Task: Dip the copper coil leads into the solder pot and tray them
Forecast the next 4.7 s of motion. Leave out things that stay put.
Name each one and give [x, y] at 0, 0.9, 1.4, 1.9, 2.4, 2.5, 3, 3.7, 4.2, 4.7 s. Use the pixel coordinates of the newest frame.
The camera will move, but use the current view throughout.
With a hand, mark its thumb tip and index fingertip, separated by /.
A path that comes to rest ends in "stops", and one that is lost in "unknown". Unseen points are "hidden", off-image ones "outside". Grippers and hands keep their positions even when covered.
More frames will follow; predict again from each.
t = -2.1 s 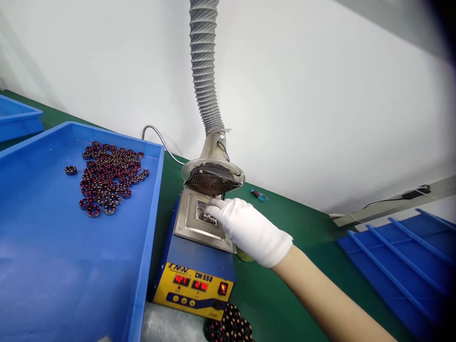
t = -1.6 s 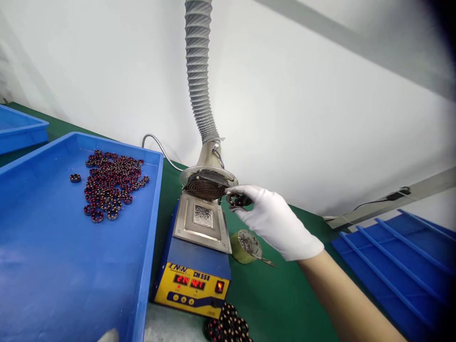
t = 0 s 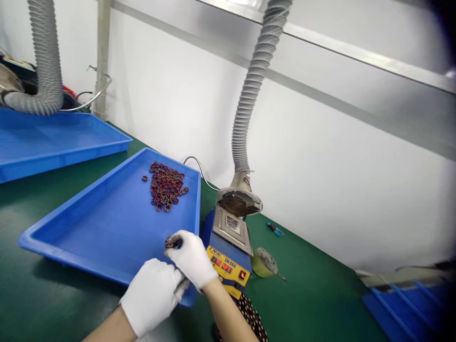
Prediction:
copper-wound toroidal coil: [172, 244] [164, 211] stops
copper-wound toroidal coil: hidden hidden [313, 280] [293, 289] [304, 296] [302, 292] [290, 286] [271, 285] [284, 288] hidden
left hand: [183, 279]/[179, 284] [220, 313]/[221, 316] [310, 291]/[325, 289] [290, 292]/[294, 275] [300, 297]/[300, 283] [298, 293]/[298, 278] [284, 272]/[291, 289] [271, 260]/[283, 270] [305, 292]/[306, 297] [284, 287]/[306, 300]
right hand: [168, 250]/[168, 245] outside [322, 285]/[307, 270] [285, 297]/[304, 277] [354, 313]/[371, 325] [337, 305]/[348, 302] [280, 288]/[273, 269] [280, 282]/[268, 271] [263, 266]/[261, 266] [274, 280]/[272, 276]

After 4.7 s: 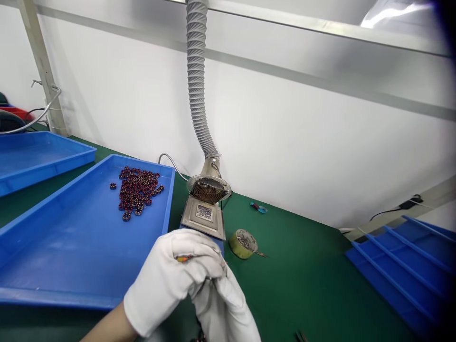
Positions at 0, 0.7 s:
right hand: [212, 262]/[214, 258] [222, 269]/[213, 255]

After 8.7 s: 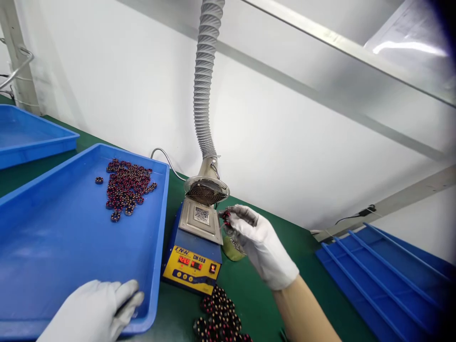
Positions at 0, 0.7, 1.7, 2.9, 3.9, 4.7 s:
copper-wound toroidal coil: [228, 219] [161, 314] hidden hidden hidden hidden
copper-wound toroidal coil: hidden hidden hidden outside [249, 321] [218, 294]
left hand: [133, 299]/[136, 293] [134, 294]/[128, 305] [133, 297]/[128, 304] outside [249, 335]/[246, 300] [207, 271]/[210, 274]
right hand: [228, 220]/[231, 210] [170, 308]/[162, 294] [123, 279]/[129, 275] [307, 334]/[330, 338] [271, 309]/[263, 310] [231, 290]/[220, 271]

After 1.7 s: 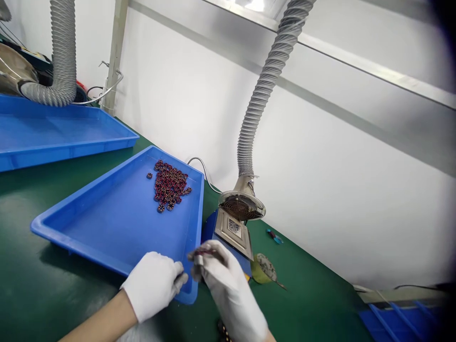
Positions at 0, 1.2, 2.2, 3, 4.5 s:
copper-wound toroidal coil: hidden [228, 337] [307, 314] [274, 289] [273, 293]
left hand: [184, 273]/[176, 278] [227, 332]/[225, 334] [308, 323]/[303, 300] [271, 266]/[272, 270] [271, 275]/[279, 283]
right hand: [194, 253]/[195, 253] [366, 340]/outside [330, 312]/[320, 312] [288, 290]/[273, 274] [283, 290]/[265, 272]

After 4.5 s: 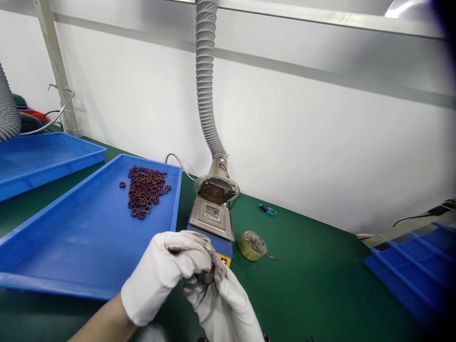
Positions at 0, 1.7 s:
right hand: [218, 268]/[208, 254] [208, 276]/[217, 284]

